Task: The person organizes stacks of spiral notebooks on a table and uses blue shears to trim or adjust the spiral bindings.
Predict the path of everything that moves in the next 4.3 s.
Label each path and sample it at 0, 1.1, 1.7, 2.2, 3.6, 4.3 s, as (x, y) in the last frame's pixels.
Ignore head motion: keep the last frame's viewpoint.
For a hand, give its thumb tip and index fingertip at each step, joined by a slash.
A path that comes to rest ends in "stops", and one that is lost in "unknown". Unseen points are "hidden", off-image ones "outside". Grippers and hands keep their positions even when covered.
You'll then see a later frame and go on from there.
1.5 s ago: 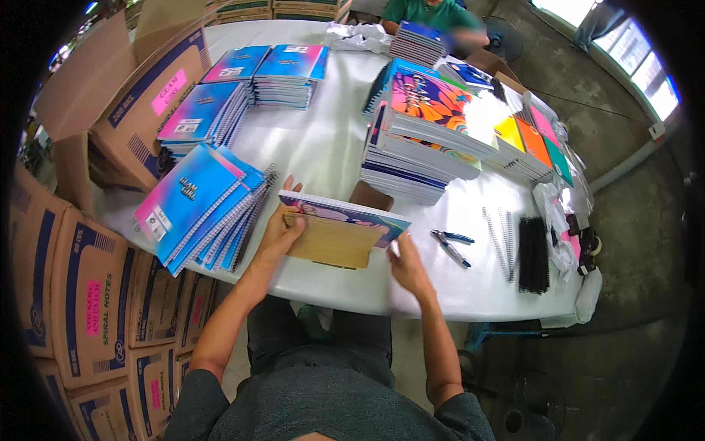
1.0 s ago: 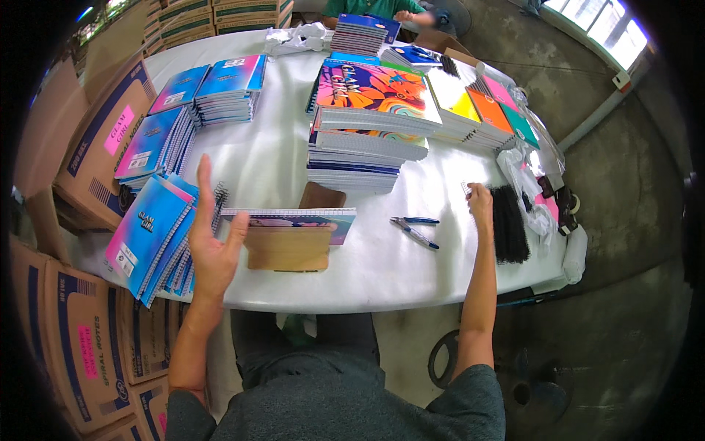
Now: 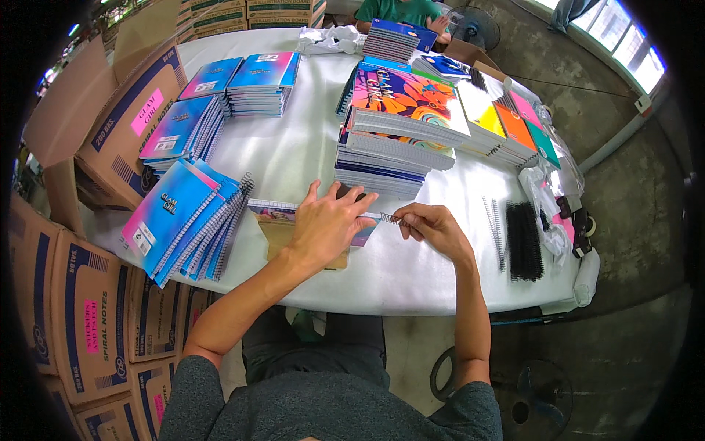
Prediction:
spiral notebook with girl illustration and blue-pink back: (312, 219) (311, 222) (315, 217) (324, 219) (332, 215) (306, 201)
black spiral coil: (397, 220) (390, 219) (380, 221) (350, 213) (315, 210) (260, 194)
left hand: (369, 225)/(374, 193) (364, 230)/(367, 161) (349, 227)/(343, 157) (321, 221)/(309, 154) (284, 209)/(300, 175) (271, 180)/(288, 161)
right hand: (403, 227)/(398, 220) (426, 213)/(388, 206) (373, 207)/(360, 201) (357, 194)/(337, 194) (360, 221)/(354, 198) (437, 249)/(447, 227)

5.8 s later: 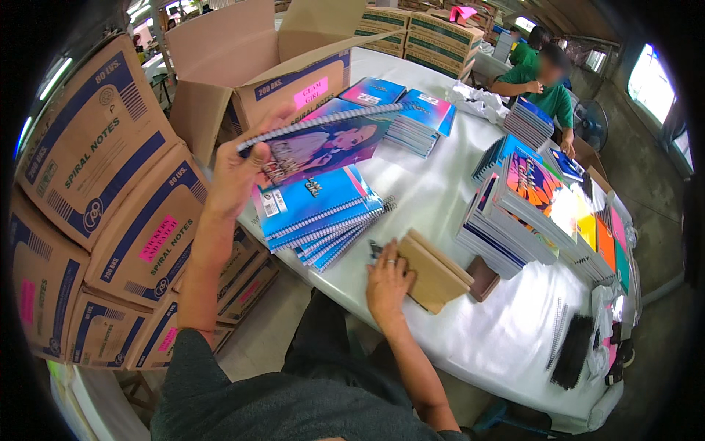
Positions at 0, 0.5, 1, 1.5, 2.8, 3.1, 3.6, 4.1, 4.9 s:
spiral notebook with girl illustration and blue-pink back: (322, 147) (352, 139) (300, 194) (319, 203) (320, 201) (328, 200) (325, 211) (329, 211) (311, 212)
black spiral coil: (319, 121) (326, 98) (271, 173) (284, 185) (284, 185) (294, 185) (293, 193) (294, 194) (279, 189)
blue-handled cutting pliers: (377, 251) (441, 248) stops
brown cardboard stand: (434, 272) (463, 268) stops
stack of blue-pink spiral notebooks: (317, 212) (317, 212) (317, 212) (317, 212) (317, 212) (323, 218) (324, 227) (332, 228) (320, 230)
left hand: (266, 147)/(285, 113) (257, 130)/(288, 104) (279, 156)/(283, 165) (312, 164)/(314, 182) (260, 154)/(273, 163) (297, 188)/(305, 197) (287, 200)/(295, 209) (259, 269)/(267, 265) (256, 229)/(272, 219)
right hand: (367, 268)/(388, 248) (376, 186)/(390, 159) (312, 243)/(314, 206) (335, 227)/(336, 202) (416, 216)/(399, 221) (384, 232)/(351, 243) (355, 250)/(342, 255) (382, 140)/(385, 167) (356, 165)/(357, 193)

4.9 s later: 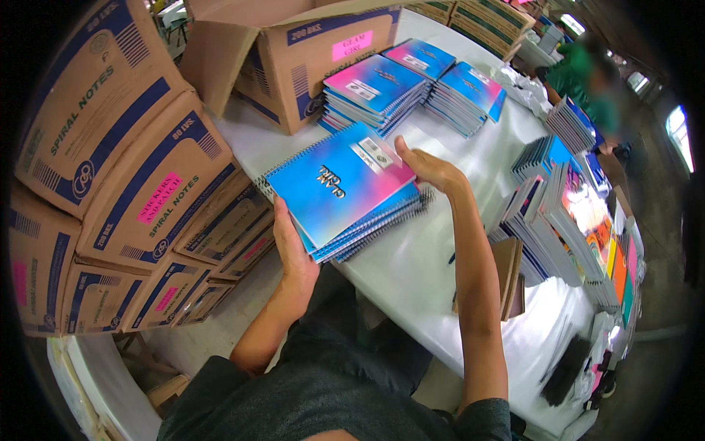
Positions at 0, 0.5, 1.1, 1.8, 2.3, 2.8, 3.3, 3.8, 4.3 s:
spiral notebook with girl illustration and blue-pink back: (339, 182) (332, 179) (330, 171) (326, 167) (338, 201) (333, 182) (333, 186) (348, 189) (397, 220)
black spiral coil: (305, 151) (296, 151) (297, 146) (292, 145) (317, 157) (315, 145) (316, 147) (320, 149) (346, 156)
stack of blue-pink spiral notebooks: (348, 204) (343, 202) (341, 193) (337, 190) (346, 220) (348, 210) (350, 212) (359, 214) (405, 241)
left hand: (275, 198)/(293, 185) (279, 114)/(290, 125) (316, 149)/(318, 161) (329, 147)/(332, 160) (367, 147)/(366, 164) (362, 131)/(358, 151) (289, 93)/(285, 86) (292, 229)/(298, 220) (276, 235)/(246, 197)
right hand: (399, 137)/(392, 166) (410, 229)/(416, 217) (392, 201)/(411, 191) (387, 203)/(399, 197) (381, 279)/(419, 252) (339, 231)/(358, 199) (443, 237)/(451, 215) (424, 242)/(408, 231) (434, 249)/(441, 232)

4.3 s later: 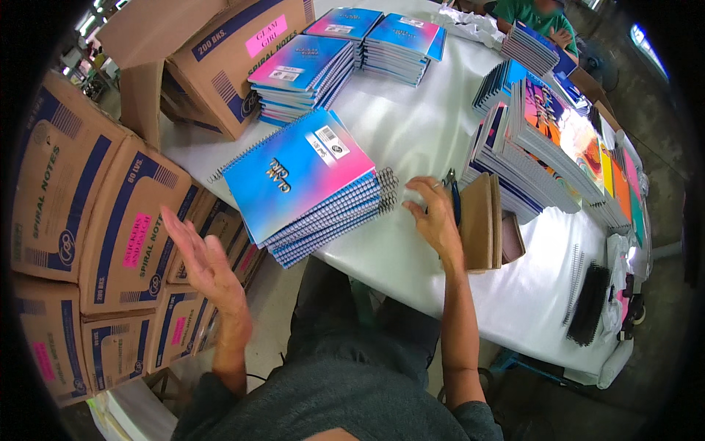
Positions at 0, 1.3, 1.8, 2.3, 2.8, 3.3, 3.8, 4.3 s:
blue-handled cutting pliers: (452, 190) (432, 181) (411, 209) (424, 241) (359, 231) (346, 221) stops
left hand: (219, 241)/(184, 215) (370, 189)/(359, 160) (363, 197)/(349, 181) (373, 206)/(350, 191) (361, 188)/(397, 173) (354, 180)/(402, 167) stops
right hand: (402, 207)/(404, 187) (427, 201)/(433, 180) (401, 226)/(416, 205) (431, 237)/(408, 236) (385, 211)/(334, 244) (371, 194)/(323, 230) (370, 201)/(320, 229) (375, 205)/(324, 231)

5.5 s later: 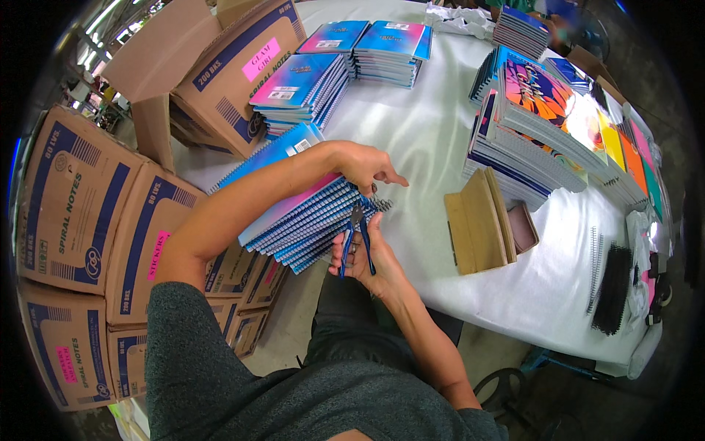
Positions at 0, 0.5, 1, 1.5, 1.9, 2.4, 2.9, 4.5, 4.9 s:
blue-handled cutting pliers: (357, 234) (362, 230) (361, 233) (362, 239) (357, 239) (364, 240) (363, 238) (373, 240) (376, 241)
left hand: (365, 196)/(408, 184) (365, 197)/(408, 188) (365, 203)/(409, 195) (365, 205)/(409, 198) (366, 204)/(410, 193) (368, 202)/(410, 196) (368, 203)/(410, 196) (375, 204)/(411, 193) (378, 203)/(415, 191)
right hand: (381, 211)/(338, 243) (386, 208)/(343, 238) (382, 217)/(347, 248) (383, 218)/(343, 248) (380, 218)/(342, 250) (386, 221)/(349, 253) (386, 218)/(348, 248) (393, 219)/(358, 247) (395, 218)/(362, 248)

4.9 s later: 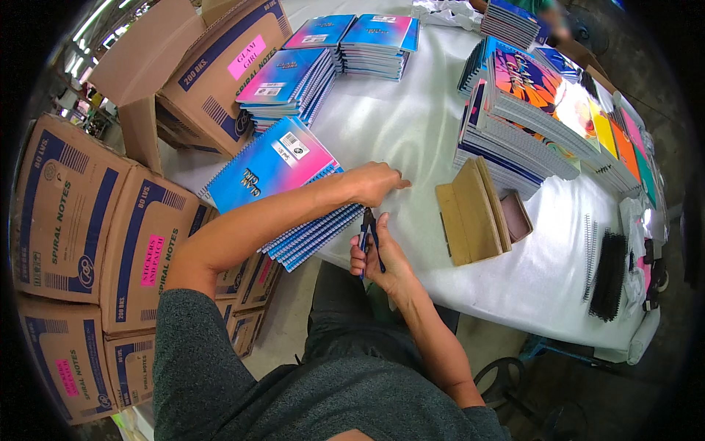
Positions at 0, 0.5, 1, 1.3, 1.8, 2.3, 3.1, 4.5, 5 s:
blue-handled cutting pliers: (369, 235) (373, 239) (375, 235) (414, 242) (425, 234) (436, 225) (436, 225) (329, 171) (333, 176)
bunch of black coil offcuts: hidden hidden hidden (398, 207) (429, 214) hidden hidden hidden hidden
left hand: (370, 196)/(407, 183) (372, 204)/(407, 190) (378, 205)/(406, 189) (383, 216)/(415, 203) (437, 223)/(442, 179) (579, 316)/(607, 303) (291, 292)/(286, 278) (300, 195)/(299, 171) (302, 200)/(296, 171)
right hand: (388, 211)/(355, 242) (389, 215)/(359, 243) (389, 214)/(363, 239) (404, 242)/(421, 259) (480, 228)/(458, 197) (572, 294)/(570, 267) (602, 246)/(597, 242) (349, 181)/(304, 179) (349, 197)/(325, 167)

